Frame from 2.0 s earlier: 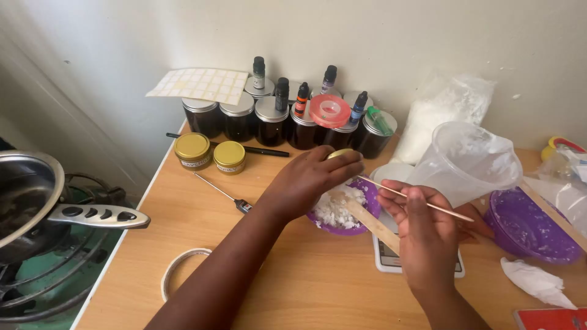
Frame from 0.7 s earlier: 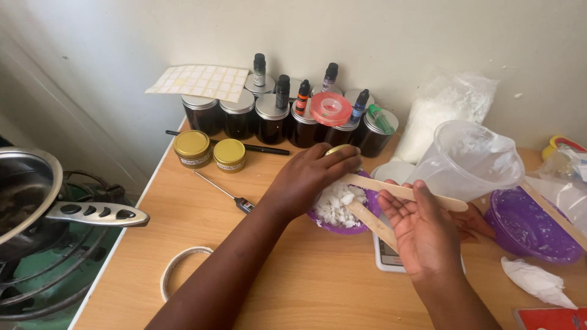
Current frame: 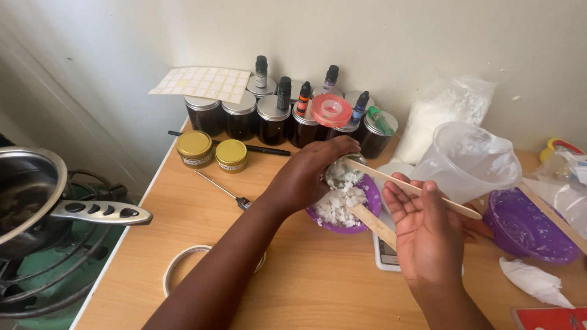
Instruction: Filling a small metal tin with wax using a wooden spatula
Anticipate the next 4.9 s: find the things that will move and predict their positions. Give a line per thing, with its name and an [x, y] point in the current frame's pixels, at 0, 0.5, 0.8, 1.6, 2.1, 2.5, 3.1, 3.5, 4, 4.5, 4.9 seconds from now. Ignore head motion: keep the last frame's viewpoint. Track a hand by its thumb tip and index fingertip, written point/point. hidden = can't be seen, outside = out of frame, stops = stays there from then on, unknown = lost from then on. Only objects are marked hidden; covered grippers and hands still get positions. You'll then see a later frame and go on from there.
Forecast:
small open gold metal tin: [345, 171] [344, 174] [346, 171] [343, 156] [343, 153] [341, 151] [338, 151] [343, 153] [329, 142] [328, 280] [326, 289]
wooden spatula: [413, 189] [400, 211] [405, 204] [420, 192] [419, 206] [412, 200] [390, 213] [391, 209] [395, 201] [395, 200] [384, 198]
left hand: [327, 179]/[359, 148] [331, 175]/[359, 154] [319, 173]/[362, 154] [338, 170]/[363, 162] [340, 171]/[364, 162] [337, 169]/[361, 157] [327, 165]/[355, 148] [337, 172]/[362, 158] [309, 161]/[329, 120] [332, 315]/[331, 263] [357, 276]/[336, 194]
right hand: [430, 185]/[414, 186] [392, 212]/[386, 209] [391, 203]/[386, 197] [420, 185]/[408, 187] [413, 199]/[402, 205] [402, 197]/[394, 193] [382, 218]/[378, 217] [380, 211]/[378, 209] [395, 203]/[397, 189] [388, 206]/[391, 184] [374, 201]/[382, 176]

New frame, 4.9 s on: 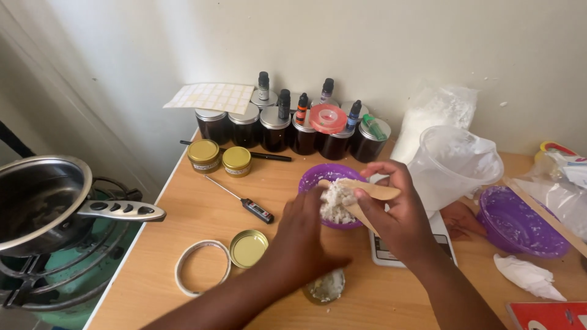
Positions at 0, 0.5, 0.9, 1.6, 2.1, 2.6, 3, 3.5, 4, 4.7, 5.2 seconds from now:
wooden spatula: [369, 189] [324, 163] [287, 154] [298, 165] [300, 169] [295, 170] [294, 167] [297, 164] [293, 163] [297, 171] [294, 171]
wooden spatula: [361, 216] [363, 214] [353, 203] [348, 187] [340, 184] [339, 186] [337, 186] [343, 192] [348, 191] [334, 188] [333, 181]
left hand: [348, 262]/[327, 189] [322, 126]/[333, 122] [264, 123]/[278, 144] [282, 141]/[294, 164] [279, 143]/[295, 166] [271, 145]/[280, 164] [271, 141]/[282, 164] [272, 138]/[279, 162] [277, 123]/[288, 133] [286, 143]/[288, 169] [279, 148]/[282, 171]
right hand: [360, 192]/[366, 170] [363, 228]/[379, 211] [374, 219]/[380, 243] [360, 230]/[362, 197] [346, 243]/[349, 202] [352, 242]/[351, 205] [352, 240]/[351, 202] [356, 241]/[355, 204] [367, 229]/[362, 202] [356, 236]/[350, 202] [346, 239]/[347, 199]

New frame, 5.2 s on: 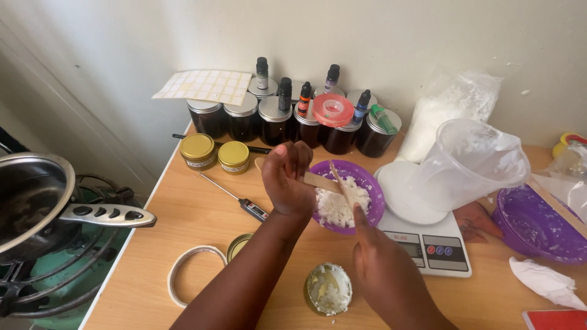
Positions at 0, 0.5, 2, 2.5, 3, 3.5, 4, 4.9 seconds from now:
small open gold metal tin: [327, 290] [327, 290] [327, 290] [327, 304] [321, 290] stops
wooden spatula: [299, 176] [293, 171] [382, 208] [384, 239] [358, 234] [360, 228] [369, 230] [379, 223]
wooden spatula: [344, 189] [355, 193] hidden [343, 203] stops
left hand: [283, 150]/[286, 176] [263, 146]/[273, 172] [448, 231]/[428, 184] outside/[325, 249] [327, 328]/[324, 316] [324, 326]/[325, 329] [347, 315]/[331, 312] [339, 245]/[321, 249]
right hand: [355, 247]/[357, 203] [367, 244]/[368, 205] [382, 215]/[360, 194] [385, 227]/[386, 206] [354, 227]/[351, 216] [356, 218]/[352, 209] [364, 221]/[359, 216] [364, 222]/[359, 217]

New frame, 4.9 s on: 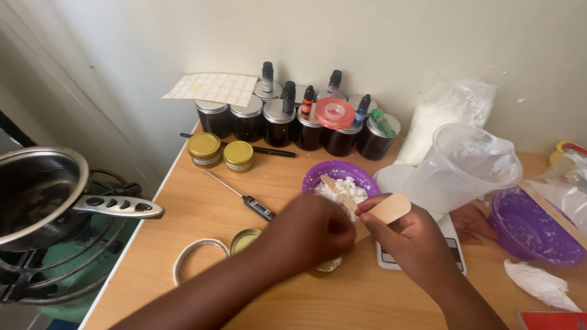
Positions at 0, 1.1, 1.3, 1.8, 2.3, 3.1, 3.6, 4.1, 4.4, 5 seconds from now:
small open gold metal tin: [327, 266] [327, 266] [327, 266] [327, 266] [327, 266] [311, 257] [308, 260] [308, 265] stops
wooden spatula: [376, 218] [378, 231] [367, 221] [330, 199] [350, 212] [365, 246] [385, 243] [397, 240] [396, 242] [377, 255]
wooden spatula: [343, 199] [343, 199] [343, 199] [384, 206] [341, 199] stops
left hand: [338, 239]/[321, 241] [363, 241]/[356, 200] [371, 235]/[361, 219] [341, 213]/[329, 202] [352, 235]/[338, 218] [328, 282]/[312, 220] [334, 294]/[312, 227] [327, 294]/[316, 221] [330, 290]/[316, 218] [330, 294]/[310, 217]
right hand: [363, 216]/[357, 213] [468, 179]/[395, 190] [433, 189]/[393, 197] [409, 221]/[403, 203] [385, 214]/[384, 191] [394, 215]/[369, 233] [437, 216]/[403, 238] [447, 203]/[417, 234] [444, 205]/[414, 237] [407, 235]/[389, 266]

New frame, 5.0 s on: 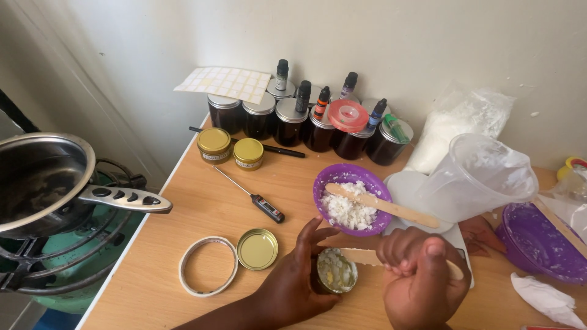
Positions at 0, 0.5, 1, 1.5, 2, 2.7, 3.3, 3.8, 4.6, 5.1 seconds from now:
small open gold metal tin: [336, 271] [335, 270] [335, 269] [329, 271] [332, 271] [331, 271] [337, 281] [337, 279] [336, 280] [341, 290]
wooden spatula: [397, 261] [391, 261] [396, 261] [398, 260] [392, 258] [392, 250] [385, 251] [397, 251] [392, 253] [396, 257]
left hand: [339, 298]/[322, 218] [341, 296]/[319, 218] [341, 298]/[311, 218] [345, 297]/[309, 223] [342, 288]/[316, 228] [343, 291]/[320, 237] [345, 309]/[331, 248] [349, 303]/[326, 245] [348, 305]/[326, 253] [353, 315]/[330, 263]
right hand: [432, 244]/[408, 273] [425, 247]/[405, 278] [431, 237]/[413, 272] [440, 231]/[416, 264] [435, 228]/[405, 244] [438, 215]/[408, 230] [422, 218]/[397, 230] [434, 204]/[409, 224] [431, 219]/[405, 231] [438, 225]/[409, 238]

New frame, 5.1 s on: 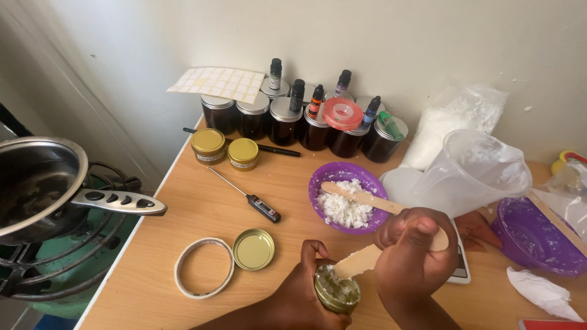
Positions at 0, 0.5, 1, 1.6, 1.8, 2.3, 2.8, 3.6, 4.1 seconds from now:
small open gold metal tin: [337, 289] [340, 302] [335, 270] [333, 266] [331, 260] [332, 270] [336, 276] [340, 284] [335, 282]
wooden spatula: [391, 255] [394, 251] [403, 249] [401, 247] [399, 248] [394, 253] [391, 259] [401, 257] [388, 259]
left hand: [350, 314]/[326, 262] [348, 329]/[337, 268] [335, 296]/[321, 232] [339, 289]/[319, 231] [341, 292]/[321, 226] [348, 293]/[321, 237] [352, 298]/[323, 242] [357, 307]/[328, 252] [352, 306]/[325, 253]
right hand: [431, 222]/[404, 235] [449, 215]/[416, 230] [448, 214]/[418, 232] [446, 209]/[416, 230] [438, 212]/[412, 234] [439, 216]/[407, 232] [431, 231]/[401, 245] [453, 218]/[418, 237] [427, 223]/[398, 241]

